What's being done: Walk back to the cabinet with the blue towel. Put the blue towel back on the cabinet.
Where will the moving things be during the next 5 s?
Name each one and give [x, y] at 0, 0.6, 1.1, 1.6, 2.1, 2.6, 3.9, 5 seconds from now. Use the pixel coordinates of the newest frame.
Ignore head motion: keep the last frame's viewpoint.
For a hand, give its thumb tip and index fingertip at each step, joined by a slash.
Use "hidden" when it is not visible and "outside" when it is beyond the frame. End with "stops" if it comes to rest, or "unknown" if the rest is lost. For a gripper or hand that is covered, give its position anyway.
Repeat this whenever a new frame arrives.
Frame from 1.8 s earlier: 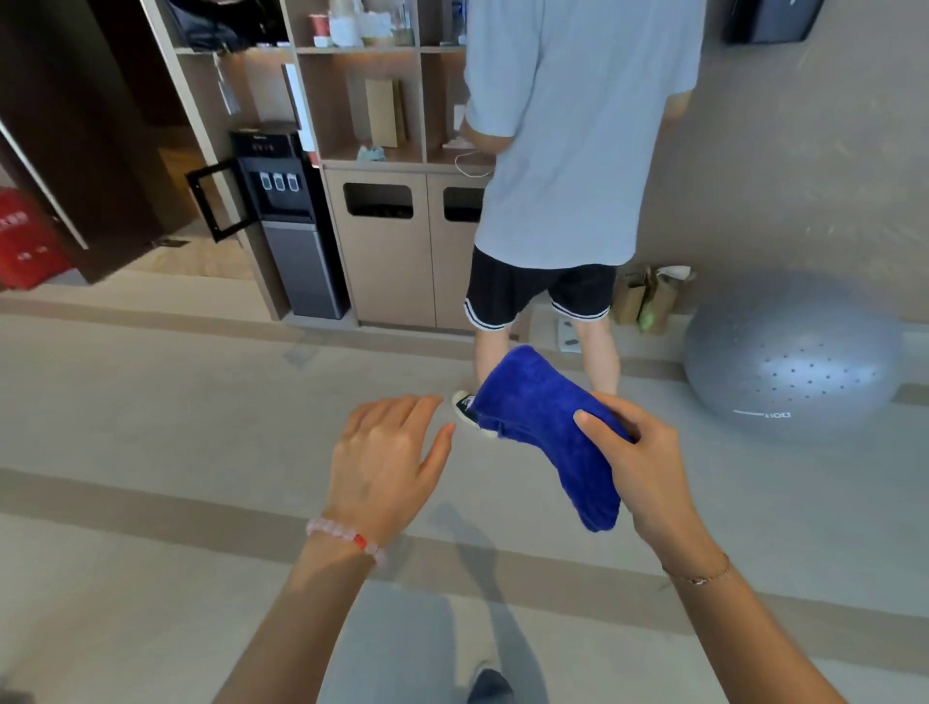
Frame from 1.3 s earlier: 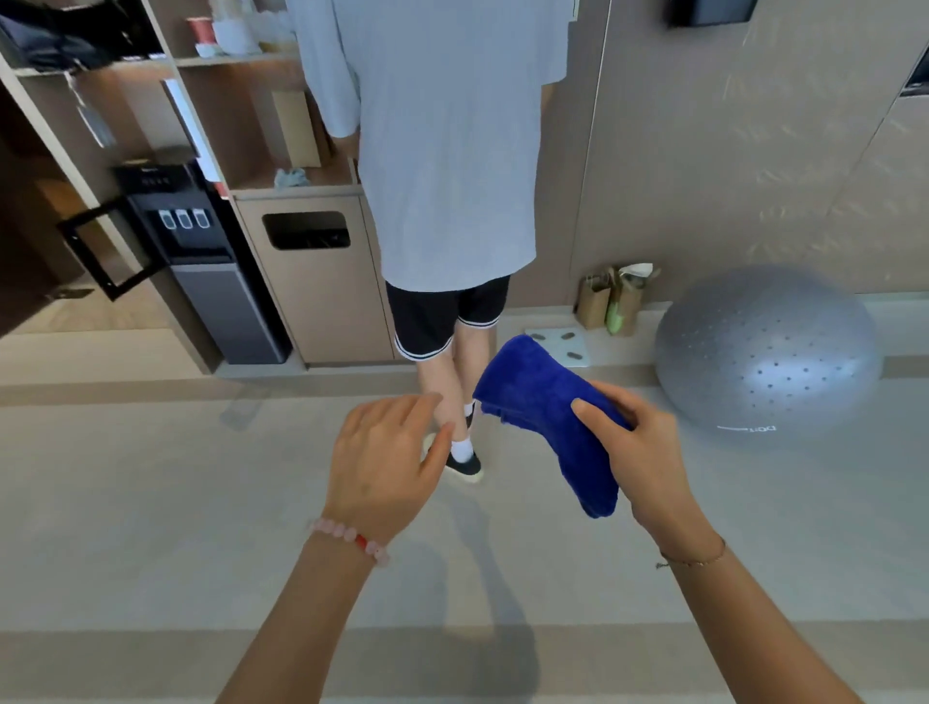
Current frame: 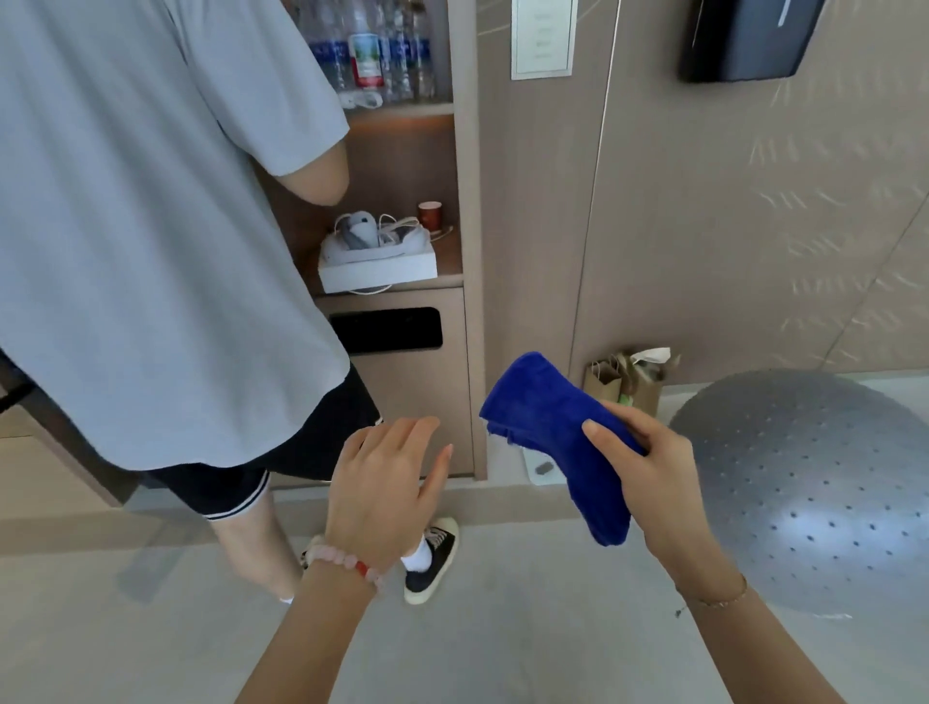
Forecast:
blue towel: [566, 435] [591, 316] [477, 337] [188, 448] [80, 425] [77, 340] [108, 252] [211, 235]
left hand: [445, 444]/[431, 433] [494, 343]/[478, 356] [368, 372]/[357, 374] [18, 486]/[38, 471] outside outside [57, 258]/[69, 262] [150, 248]/[159, 253]
right hand: [591, 421]/[590, 398] [601, 315]/[598, 300] [493, 334]/[487, 316] [245, 423]/[235, 406] [136, 403]/[127, 392] [128, 333]/[109, 321] [143, 253]/[138, 246] [227, 238]/[239, 236]

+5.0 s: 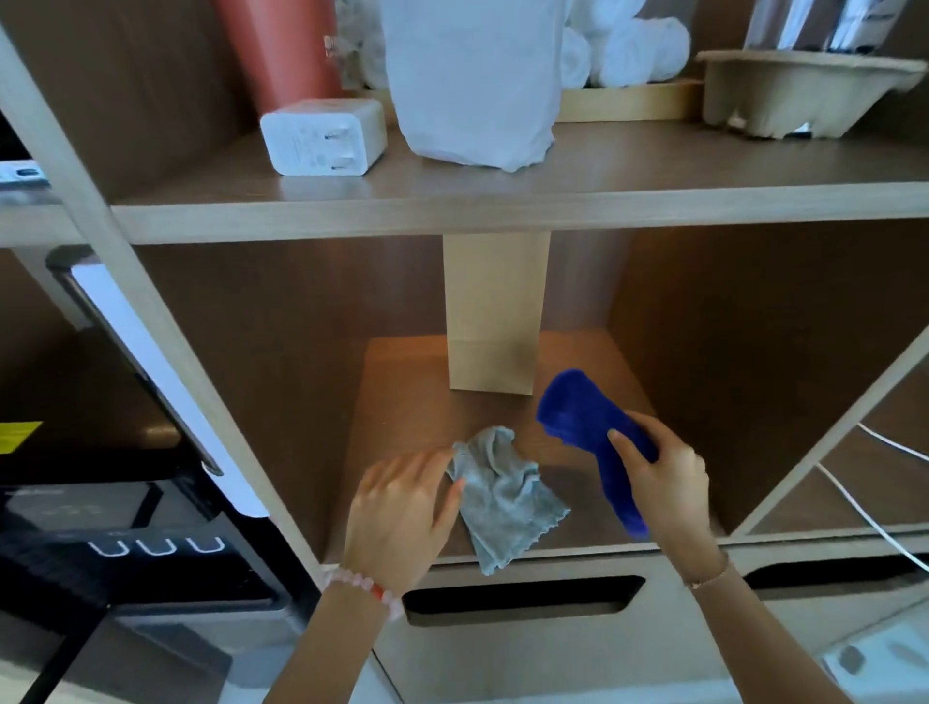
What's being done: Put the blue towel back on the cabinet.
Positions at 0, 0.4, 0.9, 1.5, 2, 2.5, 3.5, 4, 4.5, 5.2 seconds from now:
blue towel: [598, 435] [561, 457] [565, 464] [576, 472] [576, 472] [581, 464] [578, 479] [620, 489] [616, 482] [610, 469]
left hand: [456, 481]/[448, 467] [463, 490]/[455, 479] [470, 496]/[463, 479] [481, 500]/[473, 481] [577, 538]/[569, 495] [623, 533]/[607, 507] [525, 471]/[497, 458] [561, 509]/[562, 487] [601, 536]/[572, 498] [588, 499]/[572, 453]
right hand: [615, 433]/[620, 415] [559, 491]/[573, 449] [569, 485]/[579, 446] [588, 503]/[584, 463] [635, 501]/[635, 477] [641, 519]/[627, 496] [616, 492]/[627, 468] [669, 506]/[677, 474] [636, 518]/[629, 505] [627, 507]/[621, 463]

